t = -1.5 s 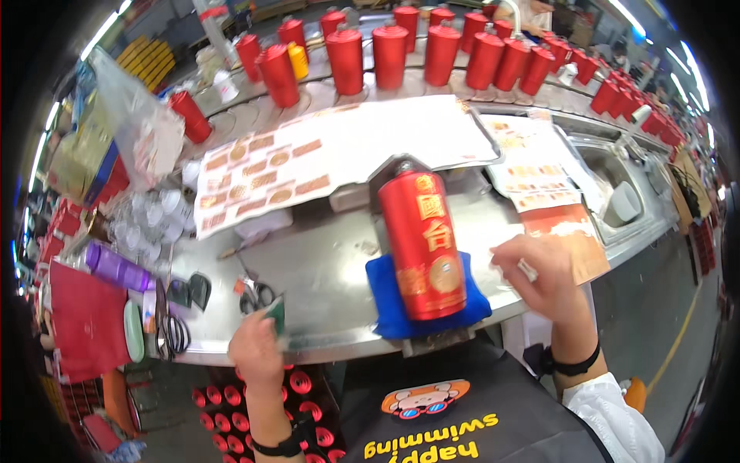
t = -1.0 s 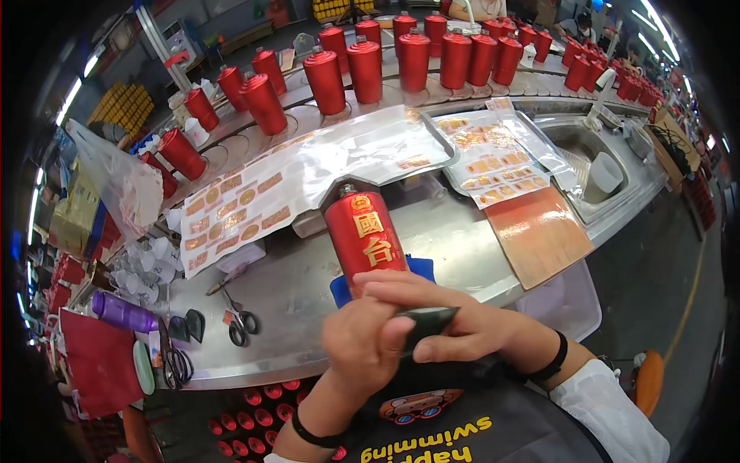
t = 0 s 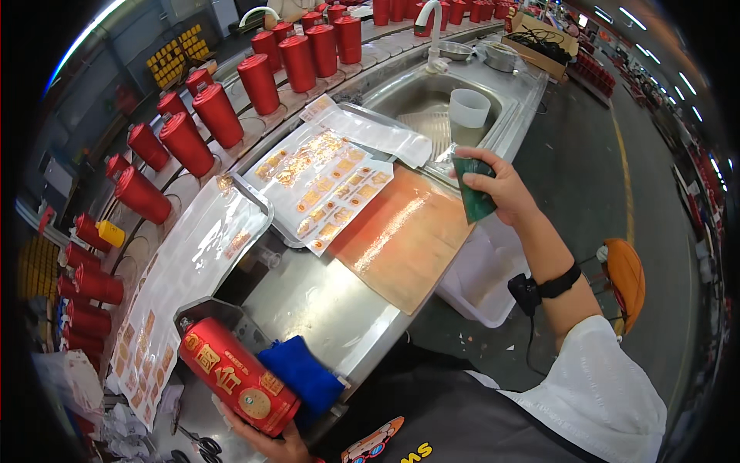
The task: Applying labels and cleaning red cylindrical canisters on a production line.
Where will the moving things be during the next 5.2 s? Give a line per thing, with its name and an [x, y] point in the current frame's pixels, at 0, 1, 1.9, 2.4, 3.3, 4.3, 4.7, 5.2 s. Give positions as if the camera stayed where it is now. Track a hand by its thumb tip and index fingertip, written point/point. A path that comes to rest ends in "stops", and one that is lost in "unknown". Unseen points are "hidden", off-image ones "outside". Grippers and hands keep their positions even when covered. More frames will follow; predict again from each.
red bottle with gold lettering: [236, 375] [243, 387] [248, 383] [236, 373] [236, 373] [261, 358] [253, 362] [247, 366]
small gold character decal: [317, 108] [319, 112] [281, 199] [243, 346] [235, 310] [329, 181] [233, 279] [235, 364]
left hand: [289, 420]/[221, 405] [300, 425]/[234, 420] [295, 410]/[232, 394] [252, 367]/[225, 349] [229, 390]/[220, 383] [313, 408]/[251, 394] [313, 403]/[235, 390] [243, 387]/[201, 362]
right hand: [465, 179]/[456, 157] [331, 108]/[330, 96] [283, 102]/[285, 96] [255, 325]/[241, 319] [246, 287]/[246, 274] [326, 169]/[329, 163] [260, 259]/[260, 247] [231, 348]/[228, 337]

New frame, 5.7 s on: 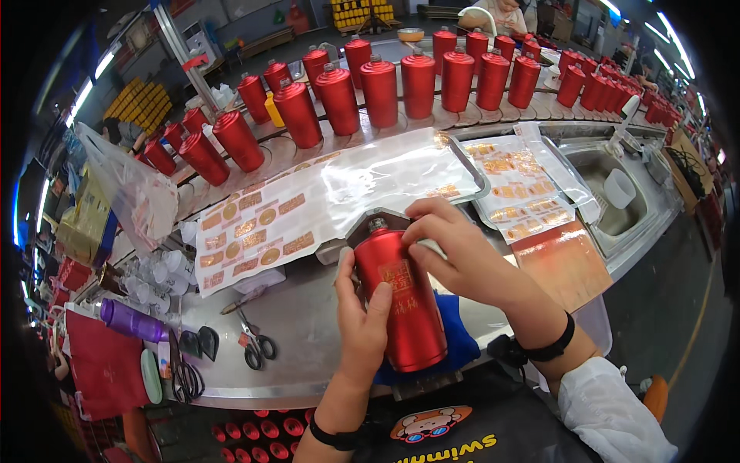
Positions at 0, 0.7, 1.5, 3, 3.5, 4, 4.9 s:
red bottle with gold lettering: [400, 299] [394, 299] [385, 299] [379, 301] stops
dark green scraper: hidden hidden hidden hidden [432, 275] [438, 294] [425, 320]
small gold character decal: [399, 284] [391, 286] [379, 282] [373, 285] stops
left hand: [387, 286]/[353, 254] [382, 281]/[352, 250] [379, 286]/[341, 250] [370, 277]/[336, 248] [347, 275]/[333, 246] [350, 273]/[337, 242] [361, 274]/[350, 275]
right hand: [416, 256]/[411, 244] [412, 312]/[400, 272] [404, 315]/[390, 277] [391, 316]/[382, 274] [422, 283]/[421, 252] [426, 276]/[427, 265] [417, 308]/[417, 297]

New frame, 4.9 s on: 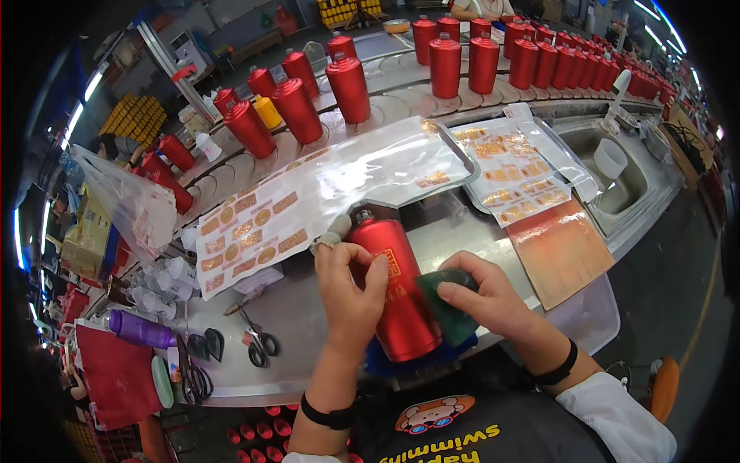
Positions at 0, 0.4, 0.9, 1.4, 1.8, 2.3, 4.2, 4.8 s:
dark green scraper: [447, 303] [437, 325] [431, 326] [444, 311] hidden hidden [420, 263] [438, 315]
small gold character decal: [391, 271] [391, 271] [390, 271] [391, 273] [403, 274] [427, 150] [384, 277] [385, 271]
left hand: [378, 260]/[366, 262] [379, 257]/[367, 264] [376, 254]/[366, 262] [378, 264]/[365, 267] [390, 282]/[375, 284] [370, 292]/[350, 270] [369, 264]/[344, 237] [379, 273]/[341, 238]
right hand: [439, 291]/[437, 281] [428, 313]/[432, 301] [425, 309]/[430, 296] [442, 294]/[443, 280] [424, 269]/[408, 238] [425, 138]/[430, 136] [403, 295]/[391, 258] [436, 300]/[427, 276]

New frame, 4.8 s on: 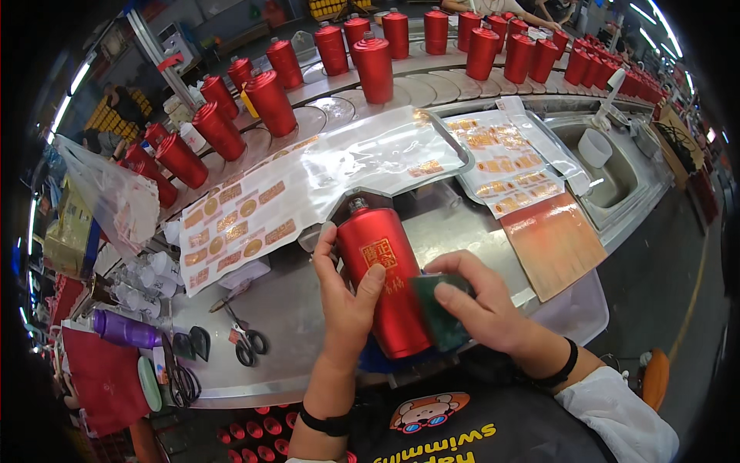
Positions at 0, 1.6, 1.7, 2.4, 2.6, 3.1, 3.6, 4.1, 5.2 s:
dark green scraper: [442, 309] [431, 326] [430, 325] [433, 327] [433, 327] [430, 327] [430, 327] [433, 327] [371, 248]
left hand: [377, 266]/[335, 229] [390, 267]/[334, 227] [389, 267]/[335, 226] [381, 269]/[337, 229] [384, 270]/[336, 229] [387, 268]/[335, 227] [388, 271]/[333, 228] [386, 273]/[337, 229] [388, 288]/[344, 251]
right hand: [440, 293]/[429, 267] [429, 302]/[427, 293] [428, 301]/[426, 293] unknown

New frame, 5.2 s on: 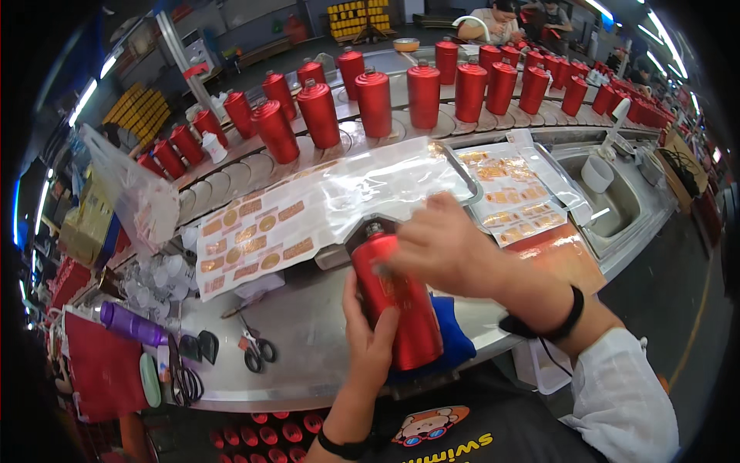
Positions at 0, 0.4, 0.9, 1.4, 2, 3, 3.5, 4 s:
dark green scraper: [383, 270] [381, 280] [454, 255] [382, 263] [511, 272] hidden hidden hidden
small gold character decal: [395, 288] [400, 307] [405, 292] [388, 287] [368, 286] hidden hidden hidden
long white cover paper strip: [555, 178] [555, 178] [555, 178] [555, 178] [555, 178] [553, 174] [553, 179] [562, 131]
left hand: [395, 307]/[356, 271] [404, 350]/[357, 300] [424, 322]/[400, 263] [406, 366]/[359, 334] [408, 363]/[364, 325] [393, 373]/[340, 339] [400, 372]/[347, 334] [398, 375]/[350, 338]
right hand: [407, 266]/[407, 262] [386, 298]/[389, 280] [446, 262]/[453, 249] [403, 270]/[396, 262] [509, 278]/[506, 254] [569, 224]/[573, 214] [577, 186]/[576, 186] [588, 106]/[588, 104]

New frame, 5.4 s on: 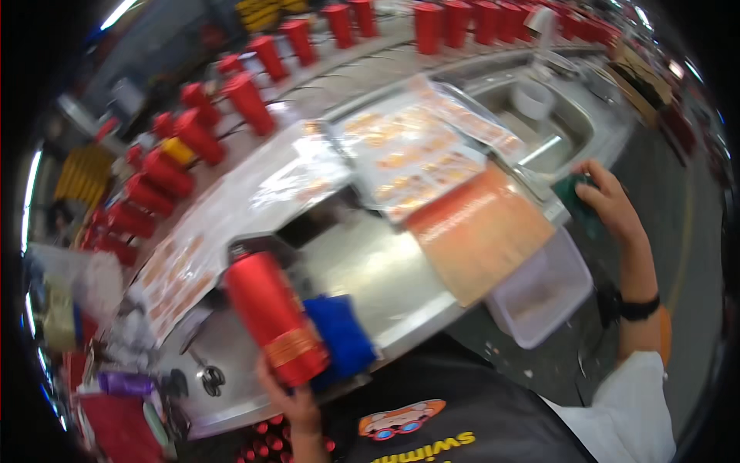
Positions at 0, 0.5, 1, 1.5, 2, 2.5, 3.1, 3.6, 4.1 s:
dark green scraper: [575, 194] [389, 273] stops
left hand: [298, 377]/[264, 351] [330, 359]/[285, 335] [305, 360]/[283, 335] [303, 321]/[307, 313] [306, 368]/[312, 368] [375, 381]/[378, 384] [395, 361]/[396, 355] [394, 348]/[389, 348] [396, 348]/[391, 344]
right hand: [581, 190]/[573, 174] [407, 236]/[395, 222] [544, 157]/[551, 162] [564, 141]/[567, 142] [559, 158]/[571, 155] [537, 164]/[537, 163] [521, 182]/[527, 196] [518, 174]/[522, 189] [509, 170]/[506, 178]

